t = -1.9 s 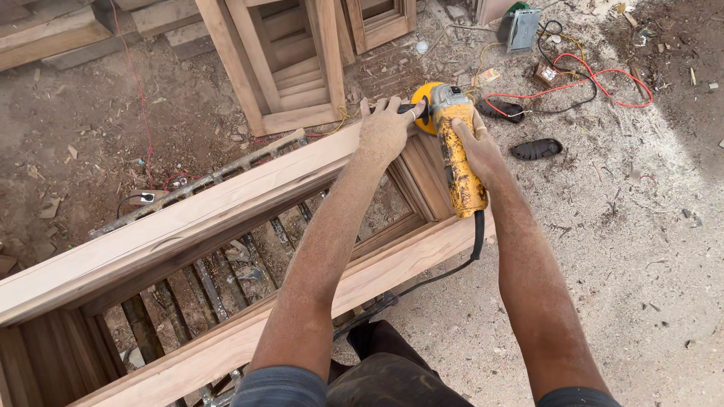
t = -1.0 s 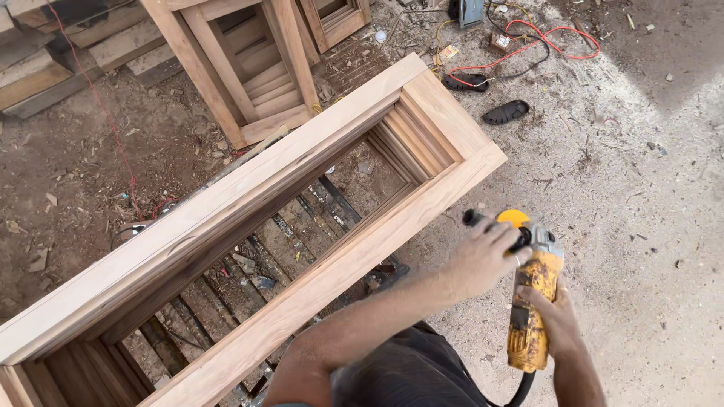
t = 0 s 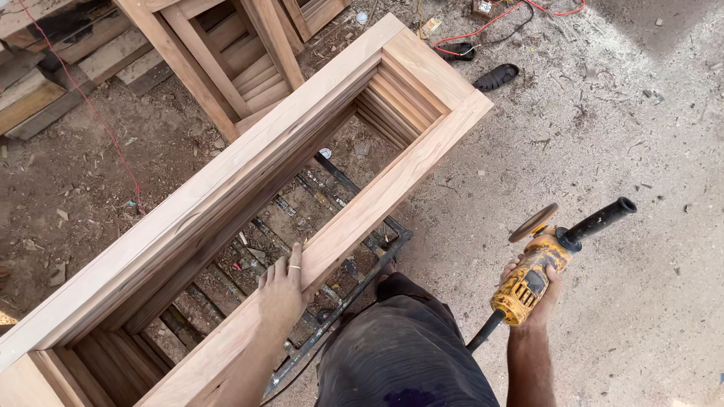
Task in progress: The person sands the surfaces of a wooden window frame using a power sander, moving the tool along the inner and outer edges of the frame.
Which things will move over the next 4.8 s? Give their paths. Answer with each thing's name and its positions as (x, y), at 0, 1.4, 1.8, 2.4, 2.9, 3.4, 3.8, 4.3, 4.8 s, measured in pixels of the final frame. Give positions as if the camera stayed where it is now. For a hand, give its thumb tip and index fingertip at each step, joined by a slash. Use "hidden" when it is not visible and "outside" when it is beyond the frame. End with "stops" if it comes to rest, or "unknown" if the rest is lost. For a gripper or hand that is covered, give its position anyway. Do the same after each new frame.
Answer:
yellow corded disc sander: (541, 266) (575, 274) (575, 272) (463, 139) (302, 192) (202, 266) (167, 396) (148, 372) (104, 308)
long rectangular wooden window frame: (251, 232) (281, 181) (259, 215) stops
left hand: (316, 291)/(298, 241) (222, 155)/(196, 152) (279, 209)/(267, 193) (424, 237)/(407, 193) (330, 289)/(320, 239) (256, 375)/(241, 354) outside outside/(135, 406) (91, 353)/(77, 331)
right hand: (550, 267)/(525, 255) (580, 281)/(555, 267) (586, 274)/(557, 261) (453, 140)/(427, 145) (329, 185)/(313, 189) (213, 297)/(205, 252) (209, 391)/(153, 344) (167, 394)/(114, 349) (115, 329)/(58, 284)

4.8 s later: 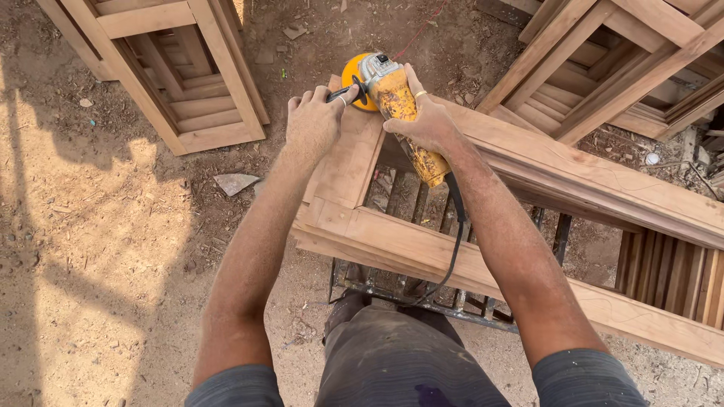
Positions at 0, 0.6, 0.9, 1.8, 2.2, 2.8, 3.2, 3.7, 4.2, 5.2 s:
yellow corded disc sander: (396, 107) (439, 119) (469, 130) (625, 205) (598, 178) (427, 99) (402, 108) (378, 130) (348, 155) (351, 257)
left hand: (338, 110)/(356, 89) (373, 118)/(397, 95) (399, 128)/(429, 103) (576, 172)/(598, 169) (553, 144)/(572, 141) (369, 97)/(388, 77) (341, 111)/(355, 92) (321, 146)/(331, 121) (297, 184)/(302, 152) (301, 294)/(295, 264)
right hand: (388, 130)/(414, 60) (427, 141)/(460, 75) (456, 151)/(494, 88) (606, 214)/(669, 182) (577, 186)/(639, 153) (418, 121)/(450, 54) (395, 131)/(412, 58) (373, 158)/(389, 87) (349, 186)/(356, 114) (352, 285)/(352, 217)

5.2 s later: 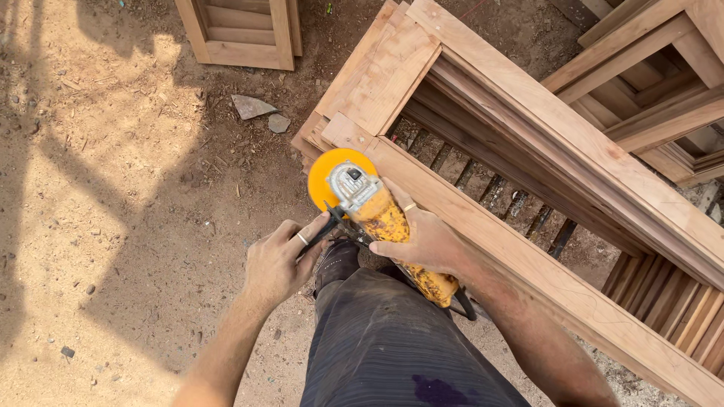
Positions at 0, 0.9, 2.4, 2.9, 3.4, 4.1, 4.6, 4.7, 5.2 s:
yellow corded disc sander: (385, 220) (411, 146) (425, 129) (388, 165) (348, 214) (382, 178) (421, 91) (425, 77) (367, 130)
left hand: (324, 244)/(326, 212) (351, 161)/(366, 131) (357, 127)/(378, 104) (324, 172)/(340, 143) (288, 235)/(296, 205) (320, 190)/(335, 158) (352, 90)/(370, 66) (360, 72)/(378, 47) (300, 141)/(314, 111)
right hand: (380, 249)/(393, 180) (409, 137)/(427, 104) (425, 115)/(446, 90) (386, 154)/(408, 119) (344, 211)/(366, 196) (379, 171)/(401, 134) (416, 73)/(441, 48) (423, 56)/(449, 33) (365, 119)/(386, 87)

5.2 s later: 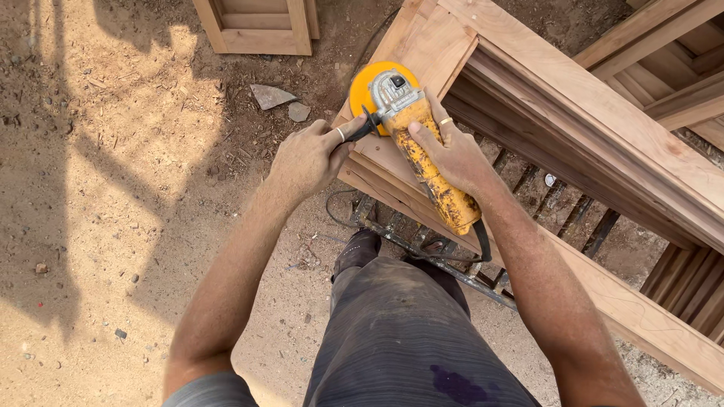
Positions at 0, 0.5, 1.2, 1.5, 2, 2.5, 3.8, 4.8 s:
yellow corded disc sander: (416, 136) (433, 198) (502, 266) (543, 294) (636, 368) (622, 331) (377, 144) (497, 255)
left hand: (350, 149)/(363, 118) (360, 206)/(381, 173) (433, 249)/(468, 227) (476, 268)/(512, 249) (582, 323)/(625, 323) (588, 291)/(616, 284) (317, 163)/(326, 124) (429, 240)/(465, 215)
right hand: (415, 126)/(434, 90) (429, 188)/(452, 151) (506, 261)/(531, 232) (549, 287)/(575, 263) (654, 371)/(667, 352) (647, 330)/(647, 309) (371, 133)/(392, 97) (502, 253)/(529, 232)

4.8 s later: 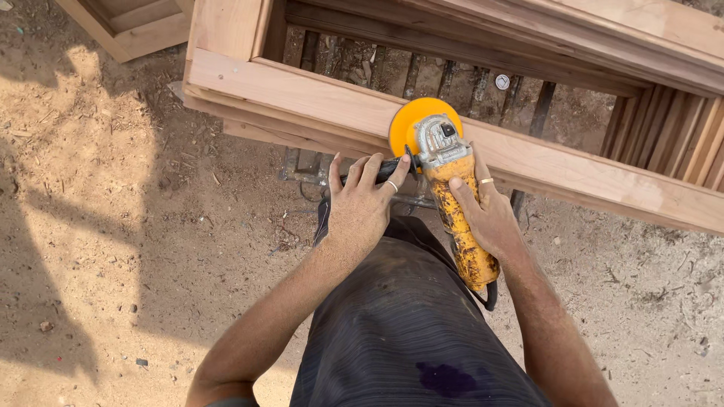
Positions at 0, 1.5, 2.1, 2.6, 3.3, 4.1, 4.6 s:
yellow corded disc sander: (455, 187) (383, 157) (582, 253) (698, 289) (698, 343) (685, 274) (676, 253)
left hand: (385, 196)/(407, 158) (319, 167)/(327, 146) (505, 240)/(543, 216) (623, 261)/(682, 251) (636, 301)/(686, 295) (621, 241)/(673, 229) (630, 214)/(681, 207)
right hand: (458, 183)/(482, 150) (396, 157)/(413, 115) (595, 251)/(611, 220) (709, 289)/(716, 268) (700, 338)/(704, 322) (697, 266)/(705, 252) (683, 246)/(692, 240)

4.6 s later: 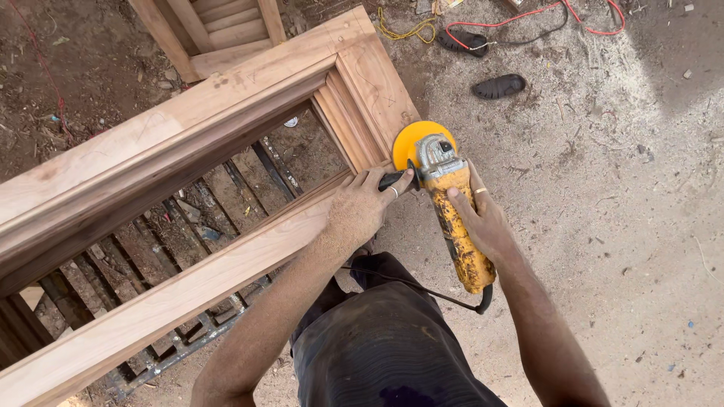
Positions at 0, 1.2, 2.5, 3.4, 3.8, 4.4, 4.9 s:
yellow corded disc sander: (452, 198) (177, 162) (455, 133) (479, 250) (426, 160) (341, 74) (385, 75)
left hand: (390, 200)/(413, 169) (132, 208)/(124, 179) (386, 140)/(410, 109) (411, 236)/(443, 214) (361, 145)/(392, 127) (276, 71)/(298, 44) (326, 67)/(346, 38)
right hand: (451, 189)/(472, 162) (159, 163)/(176, 115) (449, 121)/(468, 95) (481, 238)/(496, 220) (426, 147)/(453, 131) (334, 55)/(360, 29) (381, 54)/(407, 35)

